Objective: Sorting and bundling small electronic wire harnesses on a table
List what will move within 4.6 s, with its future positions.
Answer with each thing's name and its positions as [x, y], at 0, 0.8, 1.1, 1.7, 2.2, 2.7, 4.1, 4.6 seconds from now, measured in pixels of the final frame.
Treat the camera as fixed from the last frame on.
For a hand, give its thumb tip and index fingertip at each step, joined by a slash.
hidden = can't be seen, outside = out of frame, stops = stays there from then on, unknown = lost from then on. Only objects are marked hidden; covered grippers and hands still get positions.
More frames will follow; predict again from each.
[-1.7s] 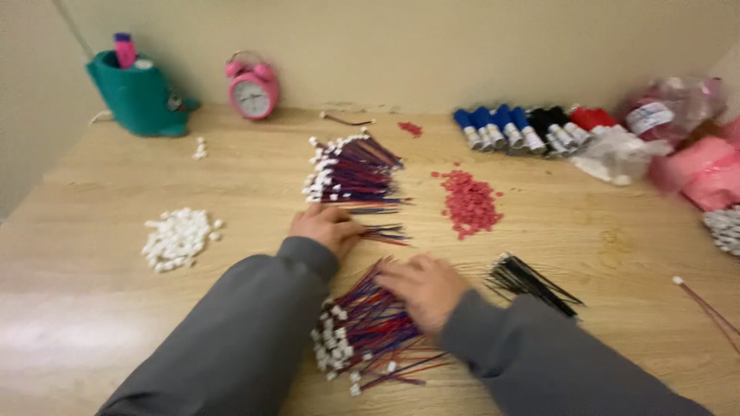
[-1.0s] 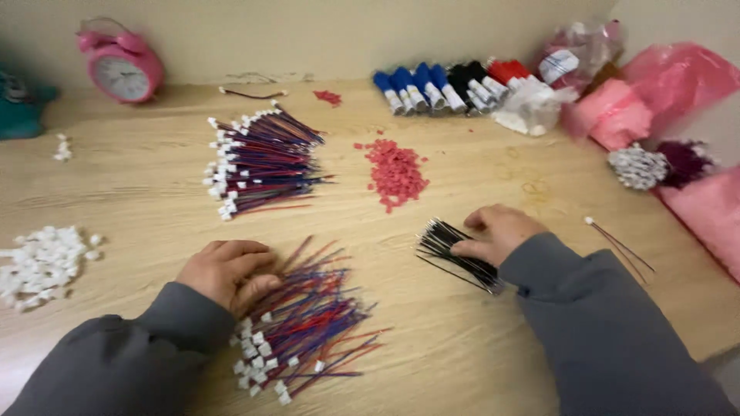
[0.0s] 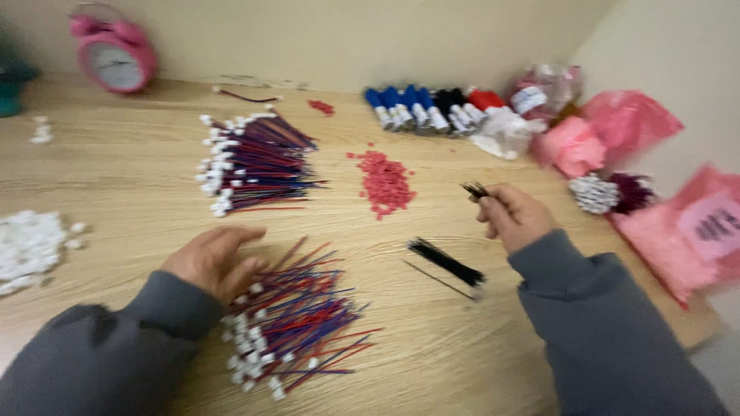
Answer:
bunch of black wires: [481, 195] [283, 203] [289, 216] [290, 215] [283, 218] [283, 222] [297, 171] [282, 200]
red-blue wire harness with white connector: hidden hidden [270, 269] [276, 247] [254, 234] [256, 234] [256, 213] [249, 225]
left hand: [257, 260]/[262, 236] [244, 267]/[249, 251] [264, 299]/[264, 281] [252, 252]/[256, 242] [243, 228]/[253, 227] [245, 228]/[254, 226] [226, 215]/[224, 212] [252, 293]/[248, 281]
right hand: [485, 202]/[477, 199] [286, 216]/[286, 210] [282, 223]/[282, 219] [281, 225]/[279, 225] [278, 228]/[278, 230] [270, 231]/[275, 234] [299, 170]/[295, 170] [279, 203]/[276, 201]

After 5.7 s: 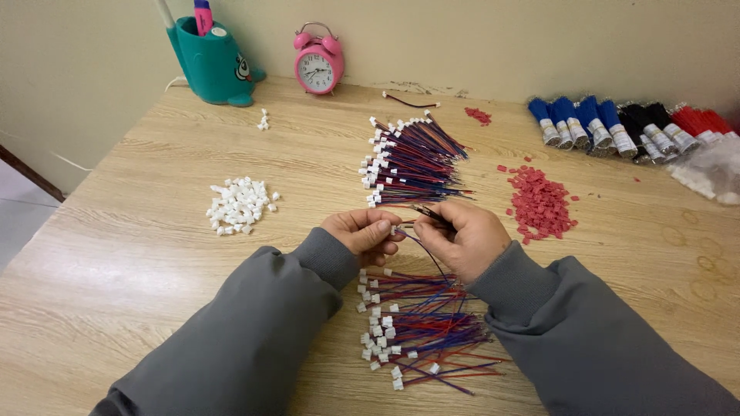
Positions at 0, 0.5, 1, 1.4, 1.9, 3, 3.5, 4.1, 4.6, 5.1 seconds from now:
bunch of black wires: [436, 218] [435, 219] [433, 223] [428, 230] [472, 172] [422, 230] [435, 225] [435, 223] [434, 224] [428, 229]
red-blue wire harness with white connector: [423, 247] [411, 235] [409, 234] [409, 234] [404, 221] hidden hidden hidden hidden hidden
red-blue wire harness with white connector: hidden hidden hidden hidden [420, 277] [415, 242] [420, 250] [410, 233] stops
left hand: [390, 224]/[397, 221] [391, 223]/[399, 222] [392, 223]/[400, 221] [397, 229]/[400, 227] [382, 226]/[385, 206] [402, 238]/[399, 232] [402, 236]/[402, 232] [389, 223]/[392, 210] [395, 231]/[393, 211] [399, 231]/[394, 217]
right hand: [423, 229]/[422, 225] [420, 227]/[422, 225] [418, 233]/[421, 230] [412, 232]/[416, 229] [465, 181]/[457, 181] [418, 235]/[417, 242] [416, 231]/[415, 228] [421, 227]/[418, 230] [418, 229]/[419, 234] [413, 231]/[418, 231]

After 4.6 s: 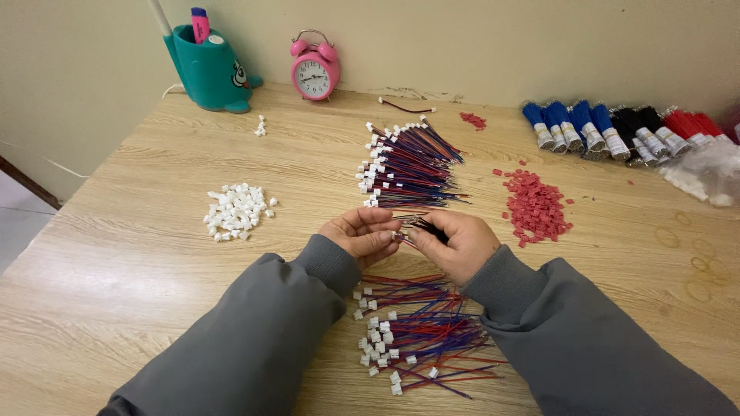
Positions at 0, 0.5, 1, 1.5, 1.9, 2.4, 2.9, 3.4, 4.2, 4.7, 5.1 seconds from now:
bunch of black wires: [430, 228] [424, 233] [445, 204] [429, 206] [422, 226] [417, 234] [425, 234] stops
red-blue wire harness with white connector: hidden hidden [393, 278] [397, 280] [414, 267] [420, 262] [421, 258] [404, 235] stops
left hand: [391, 235]/[389, 215] [395, 235]/[390, 221] [381, 229]/[377, 214] [366, 281]/[367, 268] [384, 260]/[386, 246] [394, 239]/[394, 230] [394, 235]/[394, 231] [391, 233]/[395, 223] stops
right hand: [414, 233]/[416, 238] [409, 235]/[414, 235] [435, 201]/[428, 198] [428, 218]/[428, 222] [419, 236]/[421, 241] [411, 238]/[409, 241] [409, 239]/[413, 237] [412, 235]/[413, 233] [417, 235]/[415, 239] stops

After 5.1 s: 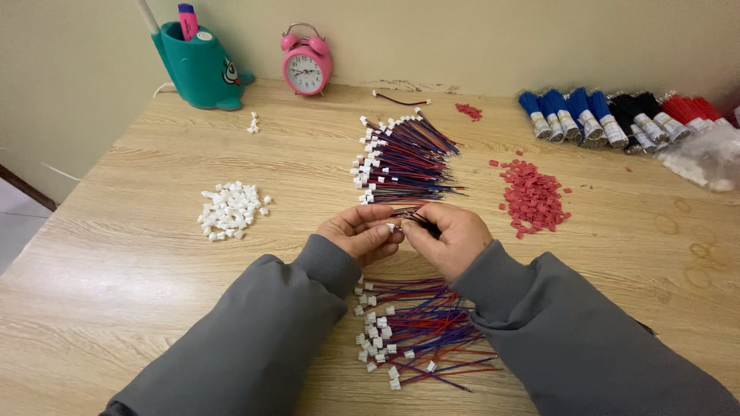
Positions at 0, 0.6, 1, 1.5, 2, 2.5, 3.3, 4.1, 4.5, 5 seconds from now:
bunch of black wires: [424, 223] [430, 202] [420, 203] [413, 229] [415, 230] [427, 222] [426, 226] [417, 220] [425, 195] [410, 221]
red-blue wire harness with white connector: hidden [394, 281] [395, 282] [402, 248] [397, 236] [395, 231] [400, 233] [404, 234] [405, 230] hidden
red-blue wire harness with white connector: hidden hidden hidden hidden hidden hidden hidden hidden [408, 290] [391, 279]
left hand: [389, 228]/[391, 212] [372, 217]/[370, 201] [362, 285]/[364, 269] [377, 244]/[383, 234] [390, 235]/[389, 230] [381, 227]/[384, 209] [388, 231]/[386, 212] [386, 228]/[385, 211] [371, 302]/[372, 268] [362, 269]/[365, 258]
right hand: [408, 226]/[412, 234] [420, 197]/[419, 199] [418, 208]/[414, 218] [405, 231]/[402, 234] [401, 233]/[403, 232] [408, 228]/[407, 228] [409, 232]/[412, 235] [408, 219]/[407, 220] [426, 203]/[416, 208] [409, 224]/[407, 230]

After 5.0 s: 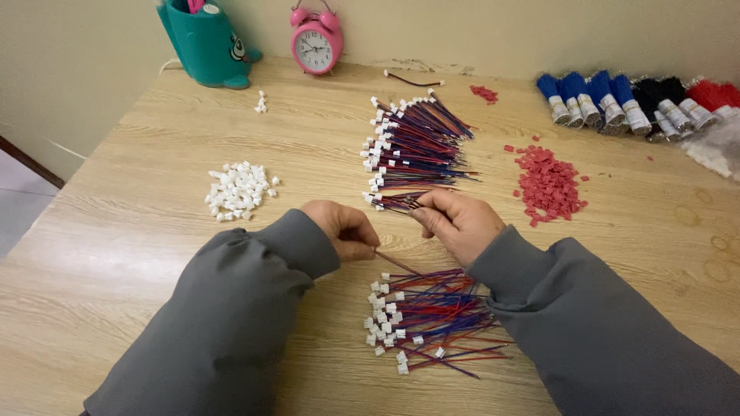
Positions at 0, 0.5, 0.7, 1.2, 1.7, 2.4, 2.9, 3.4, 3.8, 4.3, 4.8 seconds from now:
bunch of black wires: [421, 205] [422, 203] [423, 211] [431, 209] [432, 207] [434, 204] [434, 207] [434, 210] [430, 209] [428, 178] [423, 210]
red-blue wire harness with white connector: [399, 263] [400, 235] [411, 225] [410, 222] [409, 215] [413, 224] [408, 215] [410, 217] [411, 216] [402, 204] hidden
red-blue wire harness with white connector: hidden [411, 265] [411, 265] [411, 265] [411, 265] [411, 265] [411, 265] [411, 265] [411, 265] [416, 263] [409, 244]
left hand: [370, 252]/[373, 241] [375, 210]/[382, 203] [394, 221]/[392, 204] [397, 216]/[398, 211] [397, 216]/[400, 207] [400, 214]/[401, 209] [393, 208]/[399, 195] [397, 211]/[400, 196] [400, 211]/[401, 198] [383, 280]/[382, 250] [384, 240]/[388, 235]
right hand: [419, 207]/[417, 214] [419, 211]/[417, 215] [418, 211]/[416, 218] [417, 215]/[416, 215] [418, 213]/[415, 212] [415, 213]/[414, 210] [417, 214]/[416, 214] [419, 218]/[423, 222] [418, 217]/[417, 216] [433, 189]/[428, 190] [418, 211]/[414, 217]

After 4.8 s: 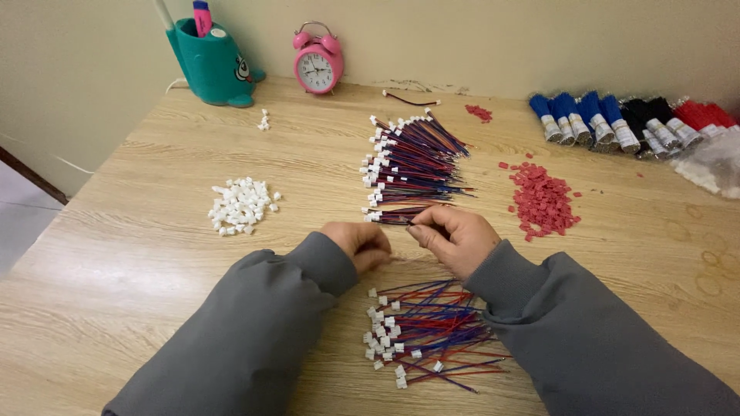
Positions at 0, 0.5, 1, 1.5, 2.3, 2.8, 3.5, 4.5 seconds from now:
red-blue wire harness with white connector: [407, 259] [407, 235] [411, 234] [405, 231] [406, 236] [406, 230] [405, 233] hidden
red-blue wire harness with white connector: hidden hidden hidden hidden hidden [405, 288] [410, 283] [406, 240]
left hand: [383, 255]/[387, 250] [396, 236]/[397, 228] [396, 236]/[396, 229] [387, 220]/[396, 224] [391, 224]/[400, 226] [395, 222]/[397, 219] [377, 291]/[381, 280] [396, 234]/[395, 231]

